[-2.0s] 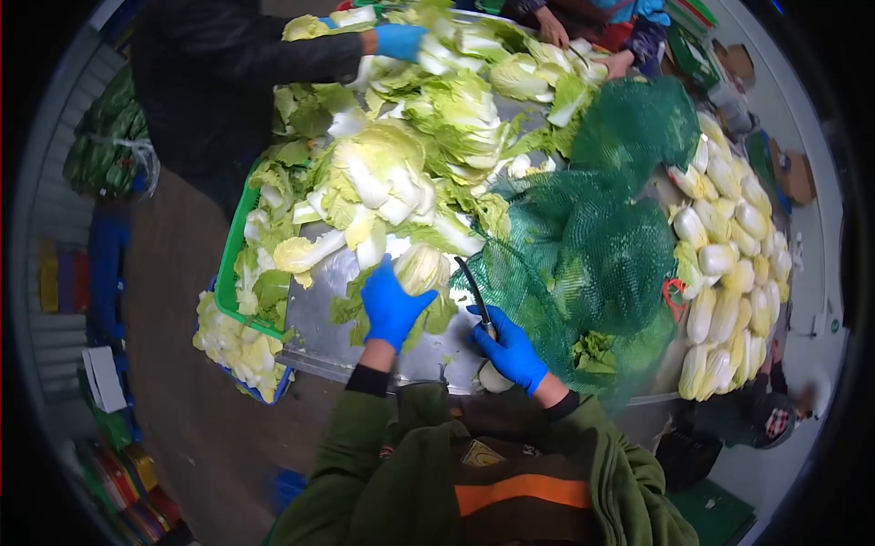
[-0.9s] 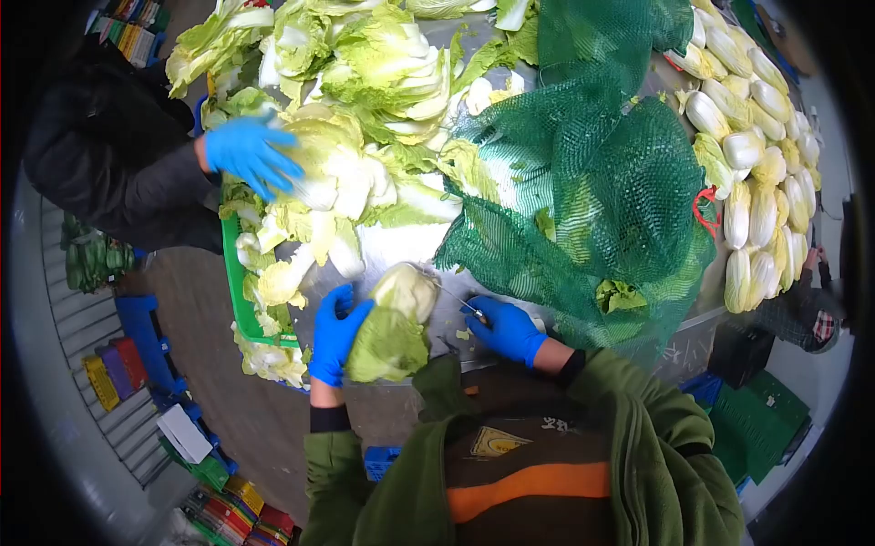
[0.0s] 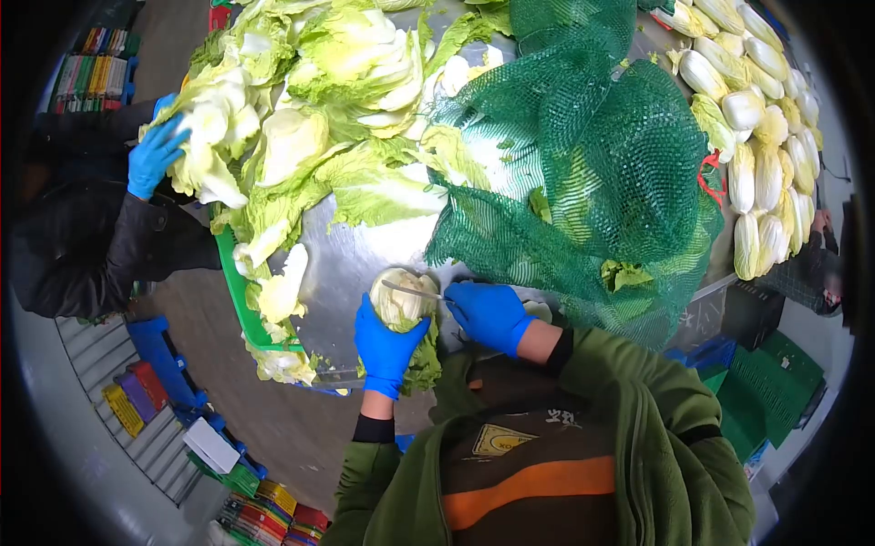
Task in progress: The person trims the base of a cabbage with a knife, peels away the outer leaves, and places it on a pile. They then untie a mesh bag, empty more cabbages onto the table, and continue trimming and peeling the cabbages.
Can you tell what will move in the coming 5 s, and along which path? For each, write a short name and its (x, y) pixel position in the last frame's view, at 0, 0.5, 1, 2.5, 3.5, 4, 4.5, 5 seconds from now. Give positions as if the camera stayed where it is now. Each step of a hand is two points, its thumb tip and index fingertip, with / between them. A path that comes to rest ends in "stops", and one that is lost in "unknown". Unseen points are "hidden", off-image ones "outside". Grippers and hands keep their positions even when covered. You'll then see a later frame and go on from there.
curved knife: (435, 296) (428, 282) (421, 273) (423, 306) (434, 242) (449, 267) (462, 287) (466, 283)
napa cabbage: (403, 314) (400, 314) (402, 311) (391, 360) (364, 327) (395, 318) (421, 305) (432, 313)
left hand: (424, 321)/(369, 294) (420, 318)/(374, 293) (419, 316)/(377, 289) (409, 372)/(377, 359) (348, 358)/(379, 330) (377, 349)/(381, 327) (409, 341)/(411, 326) (362, 351)/(349, 323)
right hand: (455, 307)/(456, 304) (449, 301)/(445, 296) (442, 287)/(438, 279) (420, 329)/(424, 311) (420, 277)/(433, 261) (404, 348)/(411, 312) (441, 316)/(451, 303) (456, 315)/(463, 307)

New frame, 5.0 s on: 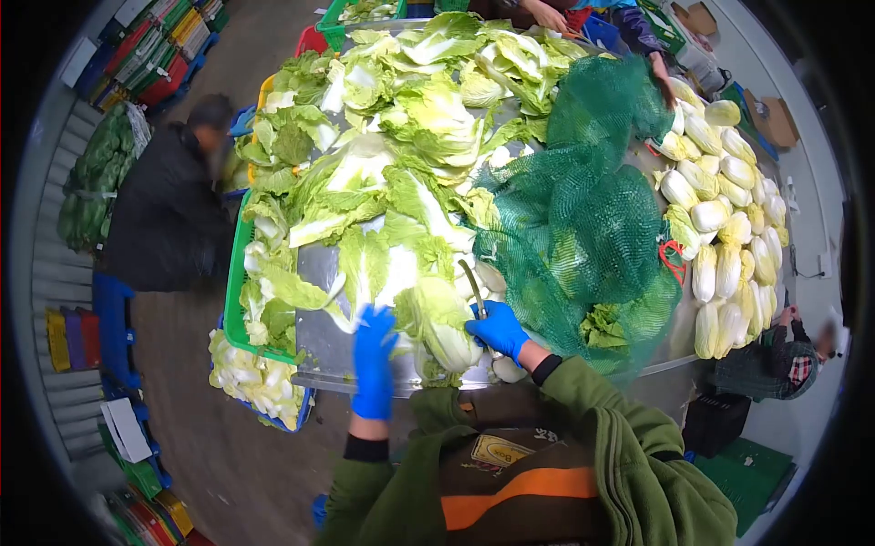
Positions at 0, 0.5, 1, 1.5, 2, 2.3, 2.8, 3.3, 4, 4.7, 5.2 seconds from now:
curved knife: (479, 300) (449, 291) (456, 285) (465, 277) (452, 268) (444, 262) (431, 253) (455, 295) (472, 319) (457, 316) (406, 303)
napa cabbage: (444, 321) (428, 318) (379, 322) (430, 329) (441, 317) (422, 327) (414, 344) (423, 321) (419, 312) (340, 327) (367, 318)
left hand: (383, 328)/(372, 308) (442, 335)/(404, 305) (378, 338)/(364, 313) (402, 338)/(416, 320) (415, 326)/(418, 310) (421, 342)/(408, 317) (420, 370)/(399, 331) (411, 348)/(399, 317) (389, 335)/(402, 316) (347, 336)/(336, 305) (360, 340)/(361, 313)
right hand: (465, 324)/(470, 322) (450, 314)/(455, 306) (473, 273)/(487, 244) (450, 300)/(460, 292) (462, 295)/(451, 297) (450, 314)/(460, 302) (434, 289)/(434, 252) (438, 314)/(446, 304) (445, 295)/(446, 304) (452, 263)/(452, 257) (391, 339)/(401, 314)

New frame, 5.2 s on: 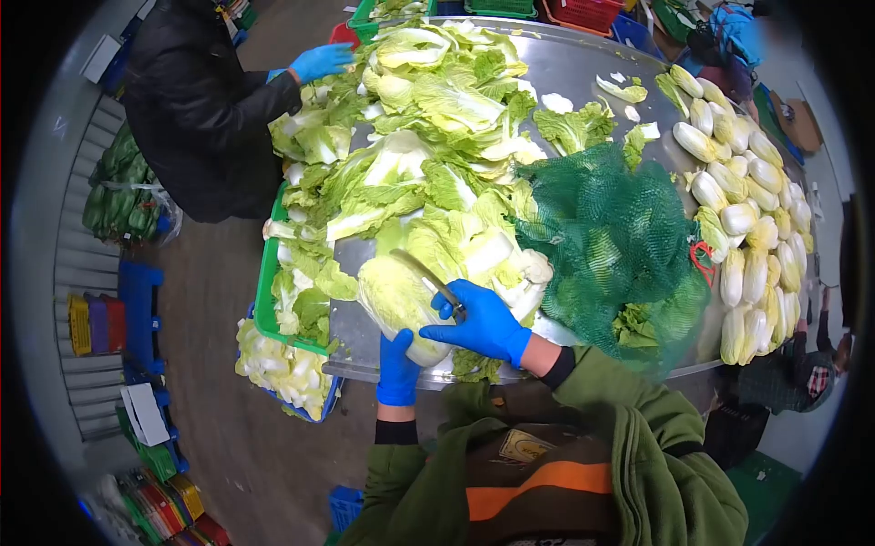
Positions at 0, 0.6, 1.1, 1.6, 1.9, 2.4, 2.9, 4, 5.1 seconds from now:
curved knife: (446, 293) (469, 282) (465, 282) (555, 339) hidden hidden hidden (742, 305) hidden
napa cabbage: (405, 308) (427, 319) (427, 316) (513, 294) (616, 300) (750, 303) (780, 302) hidden hidden
green mesh bag with red drawstring: (611, 257) (611, 257) (611, 257) (611, 257) (611, 257) (611, 257) (611, 257) (647, 247) (834, 189)
left hand: (397, 330)/(398, 304) (390, 326)/(418, 304) (391, 331)/(416, 304) (463, 322)/(465, 300) (518, 325)/(504, 290) (460, 171)/(450, 153) (584, 143)/(556, 127) (689, 325)/(686, 266) (828, 169)/(804, 110)
right hand: (429, 329)/(440, 305) (452, 309)/(458, 306) (463, 292)/(470, 286) (535, 316)/(521, 297) (628, 303)/(600, 294) (754, 311)/(741, 288) (778, 311)/(777, 309) (748, 266)/(749, 273) unknown

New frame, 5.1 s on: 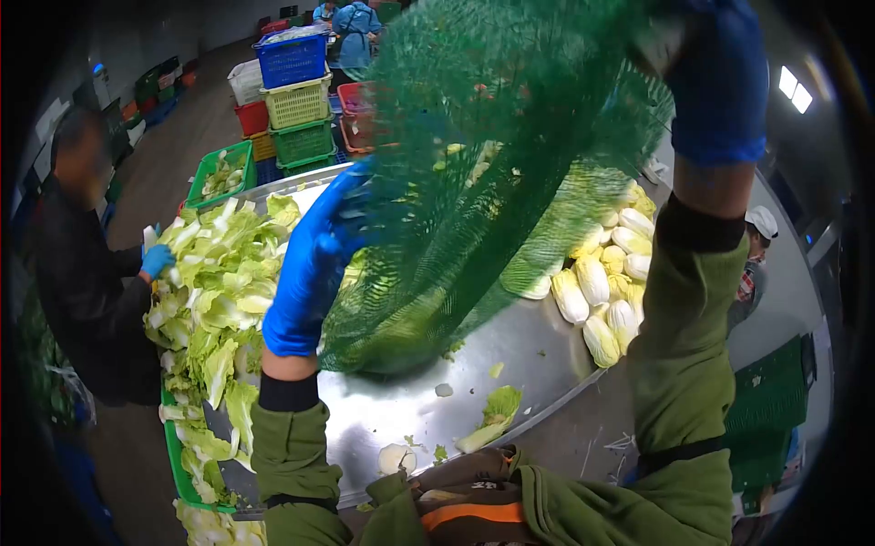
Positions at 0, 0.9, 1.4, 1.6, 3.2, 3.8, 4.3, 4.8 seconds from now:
curved knife: (659, 41) (682, 40) (588, 154) (622, 121) (379, 309) (524, 391) (484, 361) (362, 395)
green mesh bag with red drawstring: (485, 184) (483, 185) (378, 236) (385, 222) hidden hidden hidden hidden
leafy napa cabbage: hidden hidden hidden hidden (322, 301) (377, 252) (360, 310) (321, 418)
left hand: (336, 226)/(369, 167) (414, 348)/(417, 349) (117, 204)/(129, 184) (127, 225)/(130, 218) (251, 542)/(250, 533) (371, 237)/(371, 245) (350, 315)/(344, 303) (318, 426)/(280, 401)

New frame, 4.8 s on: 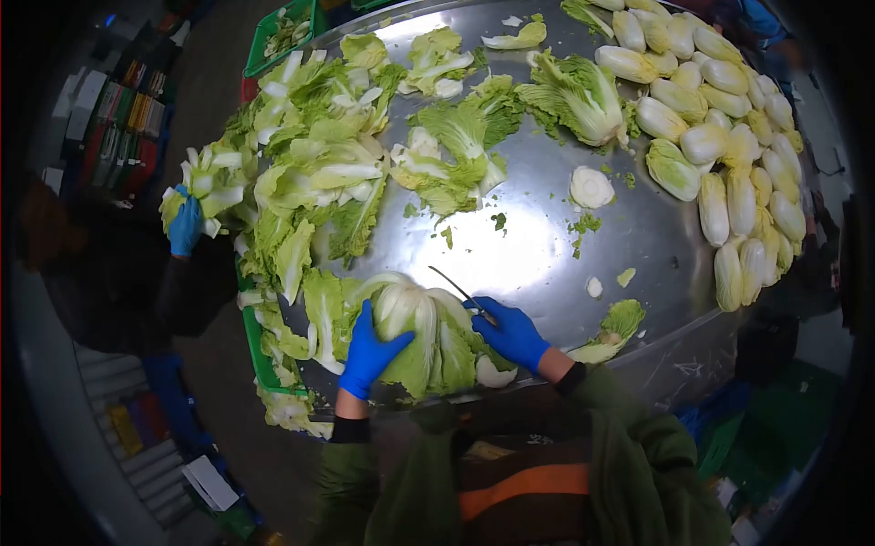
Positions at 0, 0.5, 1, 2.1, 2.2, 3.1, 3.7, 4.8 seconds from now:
curved knife: (472, 302) (435, 304) (432, 301) (500, 302) (477, 299) (469, 338) (438, 313) (464, 303)
leafy napa cabbage: (417, 332) (413, 319) (411, 312) (386, 327) (397, 334) (413, 373) (388, 346) (349, 369)
left hand: (411, 336)/(366, 300) (429, 328)/(382, 300) (429, 325)/(383, 297) (391, 335)/(373, 305) (406, 358)/(381, 316) (395, 390)/(368, 381) (416, 369)/(376, 333) (368, 375)/(347, 349)
right hand: (476, 320)/(472, 305) (450, 313)/(448, 308) (446, 310)/(442, 306) (491, 322)/(495, 318) (460, 323)/(461, 315) (455, 357)/(465, 354) (420, 351)/(432, 322) (440, 303)/(440, 304)

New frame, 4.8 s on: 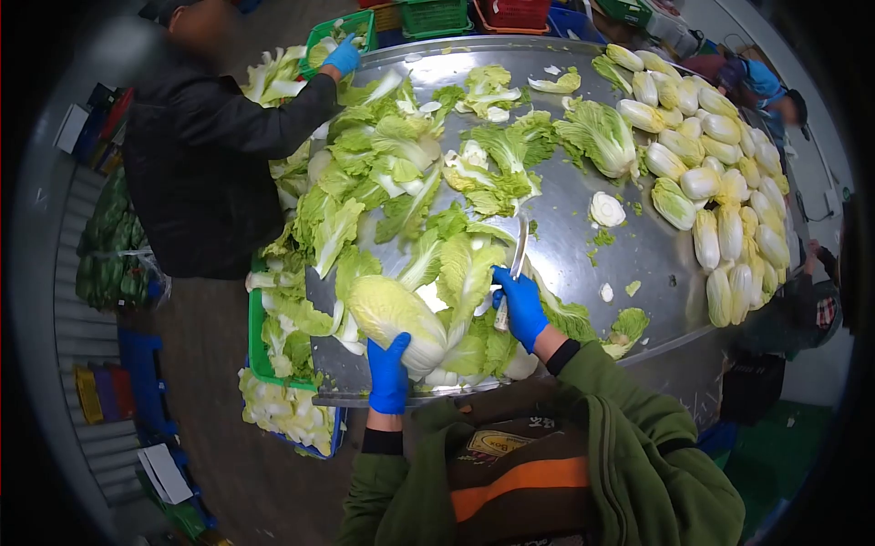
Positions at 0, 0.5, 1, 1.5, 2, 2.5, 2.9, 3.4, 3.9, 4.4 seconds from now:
curved knife: (514, 273) (492, 282) (466, 292) (460, 313) (452, 299) (509, 272) (467, 289) (487, 287) (491, 298) (498, 294)
leafy napa cabbage: (399, 324) (403, 299) (395, 300) (371, 308) (388, 309) (370, 309) (406, 297) (402, 310) (441, 282) (402, 296)
left hand: (412, 338)/(389, 315) (413, 304)/(394, 288) (365, 323)/(392, 292) (347, 321)/(376, 287) (371, 341)/(387, 302) (333, 331)/(370, 293) (411, 321)/(405, 298) (396, 330)/(405, 313) (458, 322)/(420, 289) (378, 323)/(404, 297)
right hand: (495, 270)/(490, 276) (446, 307)/(452, 308) (450, 320)/(447, 307) (445, 337)/(450, 313) (429, 337)/(439, 319) (489, 295)/(503, 269) (447, 320)/(450, 298) (475, 306)/(485, 295) (474, 306)/(472, 305) (479, 307)/(485, 306)

